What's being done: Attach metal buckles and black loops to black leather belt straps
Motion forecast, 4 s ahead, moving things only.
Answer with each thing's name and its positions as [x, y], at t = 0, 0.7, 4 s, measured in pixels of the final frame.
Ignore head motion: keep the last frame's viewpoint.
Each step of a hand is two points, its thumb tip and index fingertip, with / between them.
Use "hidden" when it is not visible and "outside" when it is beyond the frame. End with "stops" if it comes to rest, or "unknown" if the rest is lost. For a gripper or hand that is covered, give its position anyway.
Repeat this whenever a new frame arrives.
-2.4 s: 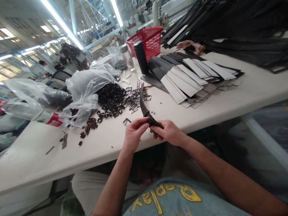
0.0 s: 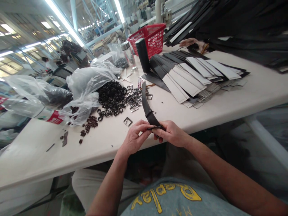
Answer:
black leather belt strap: [148, 112] [137, 110] hidden
small black loop: [156, 127] [147, 120] hidden
left hand: [152, 130]/[157, 128] [143, 114]/[147, 114] [141, 138]/[144, 133]
right hand: [151, 130]/[153, 134] [151, 126]/[154, 133] [196, 70]/[200, 66]

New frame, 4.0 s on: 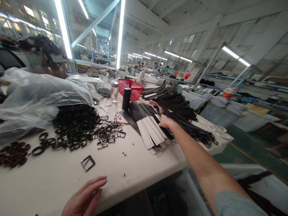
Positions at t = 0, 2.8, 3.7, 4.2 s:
bundle of black and white straps: [155, 115] [159, 117] [137, 130] [137, 131]
left hand: [102, 192]/[108, 182] [107, 199]/[112, 188] [105, 196]/[114, 188] [105, 192]/[112, 189]
right hand: [158, 124]/[160, 122] [165, 124]/[167, 123] [148, 142]/[149, 136] [148, 139]/[150, 137]

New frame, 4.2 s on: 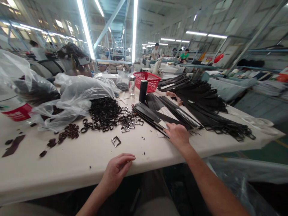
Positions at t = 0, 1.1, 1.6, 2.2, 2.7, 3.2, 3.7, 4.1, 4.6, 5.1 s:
bundle of black and white straps: [154, 120] [152, 116] [155, 120] [159, 125] stops
black leather belt strap: hidden hidden hidden [152, 177] [133, 177] [129, 176] [129, 174] [149, 149] [149, 146] [144, 147]
right hand: [165, 128]/[167, 126] [151, 124]/[157, 122] unknown

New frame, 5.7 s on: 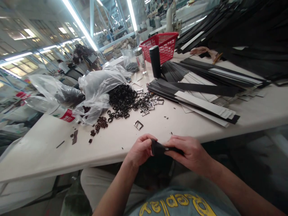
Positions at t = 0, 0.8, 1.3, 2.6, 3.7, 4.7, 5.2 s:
black leather belt strap: [166, 149] [165, 155] [167, 157] [168, 157] [171, 147] [175, 151] [161, 149]
metal buckle: [138, 125] [138, 125] [138, 125] [138, 125] [149, 136] [144, 145] [149, 141]
left hand: [151, 140]/[155, 141] [162, 151]/[168, 142] [166, 159]/[173, 145] [135, 125]/[136, 126] [145, 131]/[143, 136] [140, 138]/[141, 142] [146, 139]/[145, 144]
right hand: [165, 150]/[163, 150] [165, 158]/[161, 148] [165, 159]/[157, 156] [167, 158]/[171, 168] [165, 139]/[160, 146] [164, 142]/[163, 146] [162, 150]/[162, 156]

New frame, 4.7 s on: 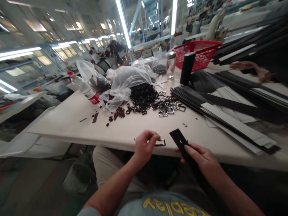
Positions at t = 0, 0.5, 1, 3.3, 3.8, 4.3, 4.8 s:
black leather belt strap: [191, 160] [174, 152] [172, 147] [175, 161] [178, 172] [195, 179] [180, 128]
metal buckle: [160, 143] [168, 141] [177, 149] [188, 152] [181, 162] [161, 162] [173, 146]
left hand: [158, 135]/[158, 140] [163, 138]/[161, 143] [169, 144]/[166, 148] [174, 155]/[176, 151] [178, 169]/[173, 164] [164, 168]/[167, 166] [178, 151]/[178, 153]
right hand: [181, 147]/[178, 151] [176, 154]/[174, 160] [177, 156]/[174, 162] [180, 157]/[180, 163] [180, 170]/[184, 179] [225, 194]/[234, 201] [189, 146]/[188, 145]

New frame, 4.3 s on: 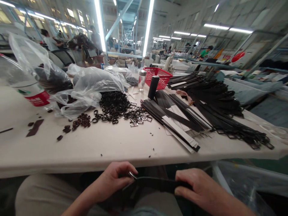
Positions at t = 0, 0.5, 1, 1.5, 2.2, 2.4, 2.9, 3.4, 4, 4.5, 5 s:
black leather belt strap: [160, 184] [150, 137] [155, 130] [157, 123] [152, 125] [151, 126] [150, 127] [147, 129] [149, 128] [151, 129] [151, 129]
small black loop: hidden [149, 140] [155, 133] [158, 124] [152, 127] [151, 127] [150, 129] [148, 130] [149, 129] [151, 130] [151, 130]
metal buckle: [132, 176] [144, 157] [156, 149] [160, 145] [155, 147] [155, 147] [153, 147] hidden hidden hidden [154, 153]
small black loop: hidden hidden hidden hidden [135, 133] [143, 142] [144, 144] [144, 142] [149, 143] [152, 146] [154, 142]
left hand: [134, 181]/[137, 179] [148, 161]/[147, 162] [160, 154]/[156, 156] [123, 129]/[124, 128] [135, 133]/[132, 133] [143, 141]/[139, 140] [146, 146]/[141, 143] [146, 139]/[144, 138] [149, 145]/[147, 142] [150, 150]/[154, 146] [153, 145]/[147, 148]
right hand: [178, 190]/[183, 193] [156, 154]/[155, 153] [157, 149]/[149, 147] [158, 138]/[155, 140] [152, 139]/[150, 144] [151, 139]/[149, 144] [151, 142]/[148, 146] [146, 145]/[146, 150] [149, 145]/[148, 149] [151, 147]/[149, 148] [155, 144]/[150, 147]

